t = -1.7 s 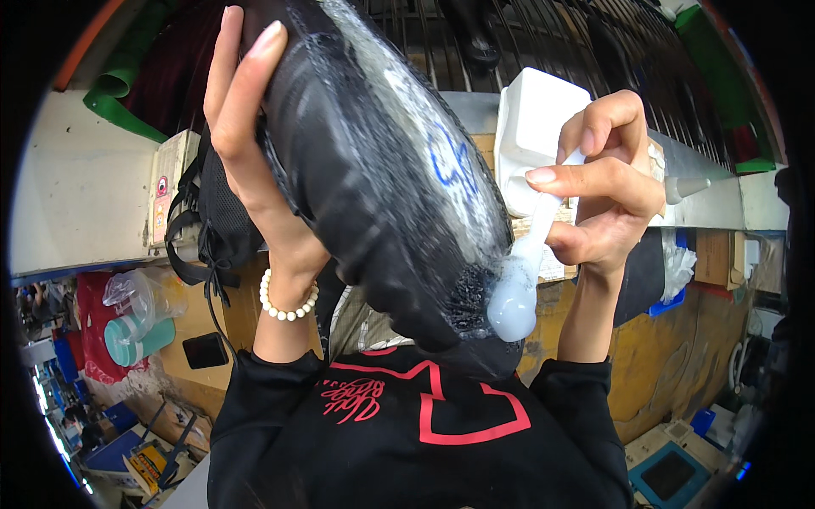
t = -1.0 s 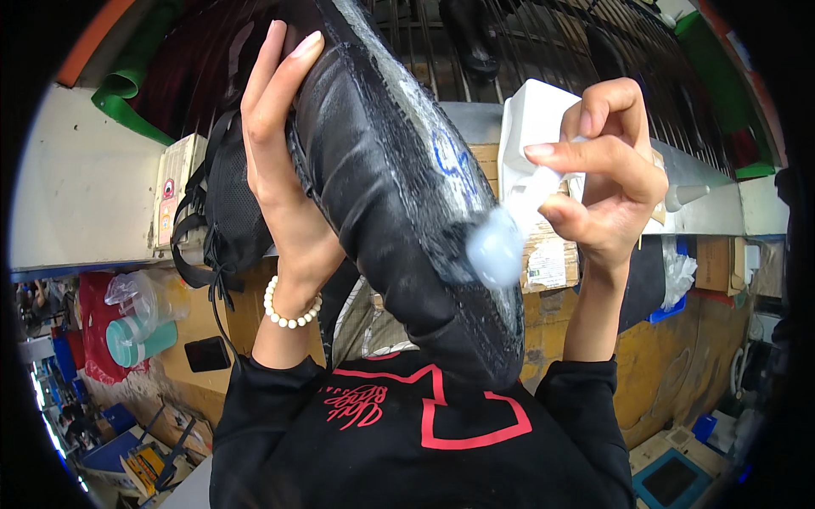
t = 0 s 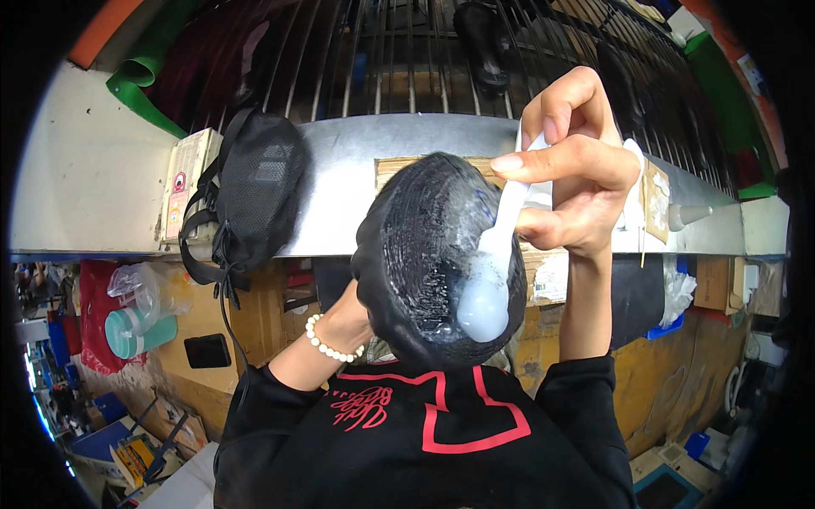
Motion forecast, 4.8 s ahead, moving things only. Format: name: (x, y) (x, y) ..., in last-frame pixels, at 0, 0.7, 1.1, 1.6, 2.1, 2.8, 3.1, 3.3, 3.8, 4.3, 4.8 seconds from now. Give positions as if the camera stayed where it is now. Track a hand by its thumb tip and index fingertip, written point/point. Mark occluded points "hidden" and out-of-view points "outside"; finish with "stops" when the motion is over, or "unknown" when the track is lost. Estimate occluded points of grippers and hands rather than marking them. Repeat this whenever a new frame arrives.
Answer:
black shoe on a teal last: (439, 261) (411, 291) (447, 275) (325, 99) (353, 39) (343, 41) stops
black shoe on a teal last: (484, 45) (484, 45) (484, 45) (484, 45) (484, 45) (438, 57) (347, 90) (311, 171) (288, 240) (213, 251) hidden
white glue toothbrush: (503, 229) (488, 252) (416, 189) (680, 192) (692, 222) (668, 224) (611, 212) (571, 228) (568, 230) (565, 241) (599, 237)
left hand: (432, 228)/(451, 176) (439, 281)/(461, 226) (432, 299)/(454, 246) (317, 95)/(357, 81) (328, 61)/(357, 54) (409, 46)/(419, 47) (319, 98)/(362, 53) (262, 162)/(300, 96) (171, 291)/(291, 116) (169, 180)/(207, 100) unknown
right hand: (494, 247)/(498, 167) (501, 253)/(499, 214) (465, 189)/(465, 162) (671, 190)/(666, 184) (690, 234)/(675, 214) (663, 239)/(648, 231) (617, 231)/(615, 222) (572, 243)/(578, 231) (569, 240)/(579, 237) (572, 250)/(584, 247) (594, 247)/(603, 226)

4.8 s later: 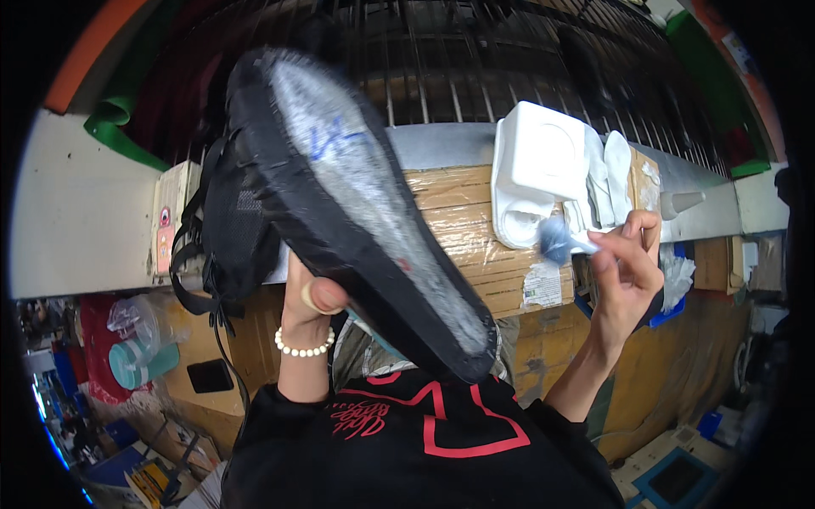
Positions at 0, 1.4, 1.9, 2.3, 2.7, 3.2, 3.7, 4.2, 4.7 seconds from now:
black shoe on a teal last: hidden hidden hidden hidden hidden hidden (339, 247) (360, 261) (378, 291)
white glue toothbrush: (583, 244) (539, 71) (514, 247) (509, 277) (489, 181) (488, 265) (507, 291) (496, 246) (513, 285)
right hand: (578, 255)/(587, 232) (544, 132)/(567, 92) (499, 262)/(518, 190) (489, 290)/(504, 232) (480, 227)/(487, 183) (496, 276)/(508, 225) (508, 293)/(511, 236) (508, 267)/(508, 210) (504, 309)/(503, 241)

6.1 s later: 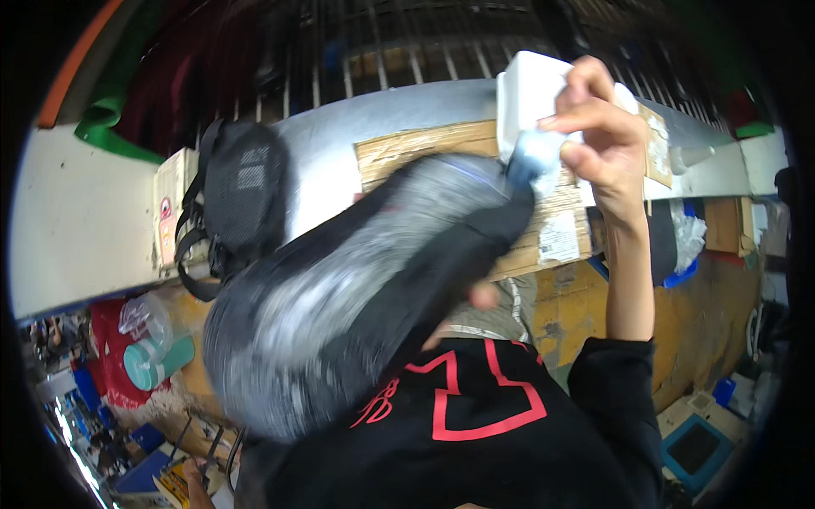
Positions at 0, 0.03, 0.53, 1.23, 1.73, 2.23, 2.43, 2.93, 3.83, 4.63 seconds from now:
black shoe on a teal last: (363, 293) (348, 294) (134, 147) (320, 101) (350, 101) (367, 120) (386, 128) (365, 156) (314, 161) (344, 177)
white glue toothbrush: (550, 143) (568, 131) (563, 177) (563, 176) (546, 60) outside (615, 83) (553, 206) (547, 239) (556, 192)
left hand: (410, 250)/(541, 254) (387, 268)/(523, 239) (106, 326)/(107, 83) (347, 155)/(272, 145) (444, 194)/(455, 328) (456, 255)/(465, 353) (444, 276)/(400, 346) (332, 245)/(149, 109) (316, 121)/(178, 140) (327, 164)/(259, 136)
right hand: (526, 183)/(524, 144) (553, 167)/(559, 134) (570, 190)/(582, 182) (551, 194)/(584, 147) (550, 97)/(598, 38) (610, 41)/(638, 10) (592, 95)/(614, 35) (551, 198)/(566, 131) (528, 249)/(553, 193) (552, 205)/(565, 134)

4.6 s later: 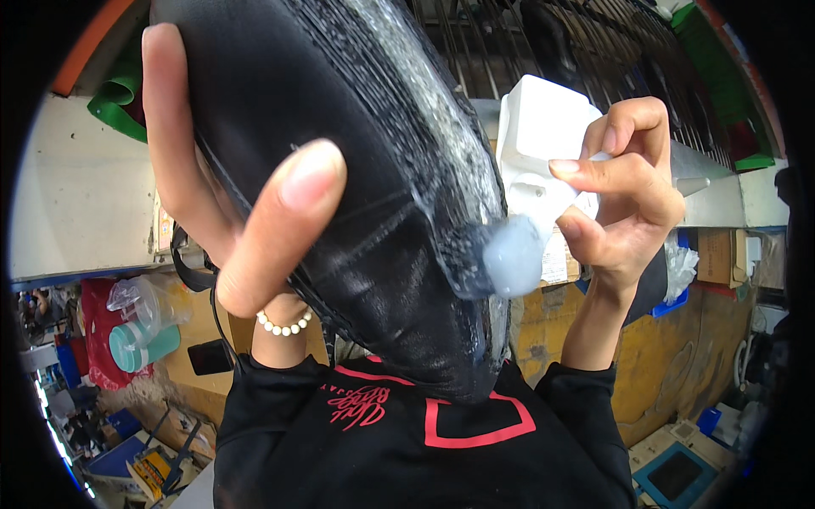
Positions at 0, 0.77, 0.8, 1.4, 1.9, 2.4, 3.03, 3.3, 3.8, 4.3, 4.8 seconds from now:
black shoe on a teal last: (350, 185) (376, 205) (383, 206) (396, 205) (420, 238) (417, 266) (323, 215) (290, 197) (271, 246) (333, 159) (377, 189)
white glue toothbrush: (545, 216) (548, 283) (541, 271) (544, 264) (508, 238) (473, 234) (673, 123) (580, 101) (630, 171) (487, 351) (488, 39)
white felt sole pad: hidden hidden hidden hidden hidden hidden (590, 141) (574, 138) (604, 164) (470, 347) (397, 253)
left hand: (336, 171)/(281, 138) (387, 138)/(265, 52) (393, 140)/(269, 52) (381, 157)/(308, 63) (428, 234)/(407, 143) (415, 249)/(449, 214) (185, 255)/(294, 104) (230, 130)/(359, 81) (216, 215)/(311, 95) (200, 163)/(340, 74) (239, 224)/(371, 115)
right hand: (540, 228)/(557, 163) (532, 287)/(550, 224) (534, 271)/(548, 212) (528, 277)/(543, 209) (496, 252)/(506, 176) (470, 232)/(466, 177) (639, 129)/(638, 130) (572, 119)/(579, 119) (617, 174)/(621, 157) (493, 366)/(490, 352) (377, 174)/(422, 118)

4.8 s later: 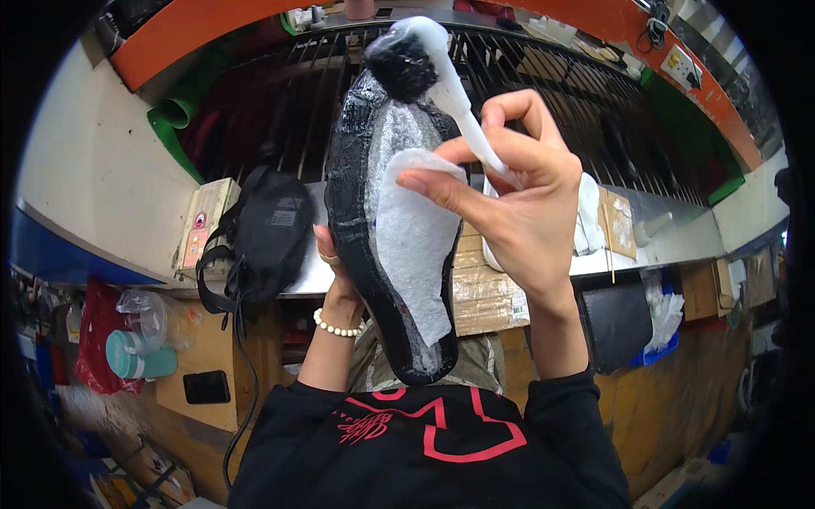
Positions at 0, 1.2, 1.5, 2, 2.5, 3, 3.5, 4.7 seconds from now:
black shoe on a teal last: (395, 223) (391, 244) (392, 238) (354, 245) (326, 229) (395, 244) (393, 231) (385, 232)
white glue toothbrush: (465, 121) (426, 233) (471, 159) (532, 254) (527, 265) (580, 239) (476, 238) (462, 277)
white felt sole pad: (415, 242) (393, 199) (396, 202) (343, 200) (285, 200) (396, 236) (403, 234) (385, 208)
left hand: (298, 228)/(391, 175) (313, 200)/(377, 179) (303, 201)/(365, 171) (352, 202)/(401, 214) (290, 201)/(367, 180) (314, 219)/(392, 193) (305, 230)/(377, 201) (301, 203)/(390, 169)
right hand: (410, 188)/(434, 159) (430, 276)/(432, 255) (422, 260)/(447, 203) (540, 267)/(542, 257) (540, 275)/(544, 272) (581, 246)/(569, 247) (492, 235)/(492, 195) (471, 282)/(466, 255)

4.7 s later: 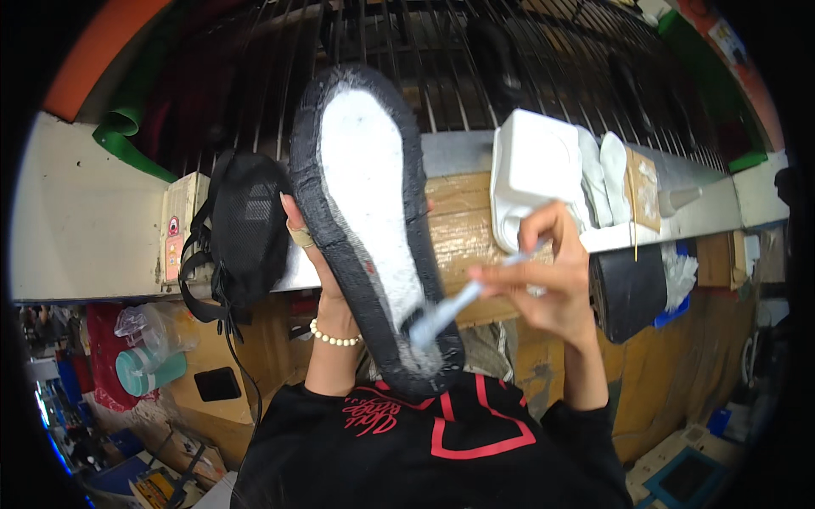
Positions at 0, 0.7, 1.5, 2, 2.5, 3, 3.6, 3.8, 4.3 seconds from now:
black shoe on a teal last: (372, 229) (341, 63) (322, 75) stops
black shoe on a teal last: (494, 64) (494, 64) (487, 51) (383, 95) (289, 240) (235, 314) (208, 324) (246, 296) (383, 231)
white glue toothbrush: (469, 293) (656, 233) (658, 255) (631, 224) (552, 244) (549, 240) (544, 245) (551, 259) (545, 276)
white felt sole pad: (369, 197) (340, 32) (321, 59) stops
left hand: (264, 207)/(369, 150) (313, 90)/(342, 83) (504, 89)/(482, 63) (290, 88)/(361, 66) (252, 214)/(319, 138) (206, 299)/(251, 229) (191, 283)/(205, 186) (183, 330)/(251, 177) (373, 337)/(375, 219)
right hand: (480, 294)/(474, 269) (651, 237)/(637, 228) (657, 264)/(638, 259) (629, 243)/(613, 234) (557, 255)/(562, 247) (553, 249)/(562, 245) (557, 257)/(565, 253) (561, 268)/(569, 267) (536, 292)/(560, 244)

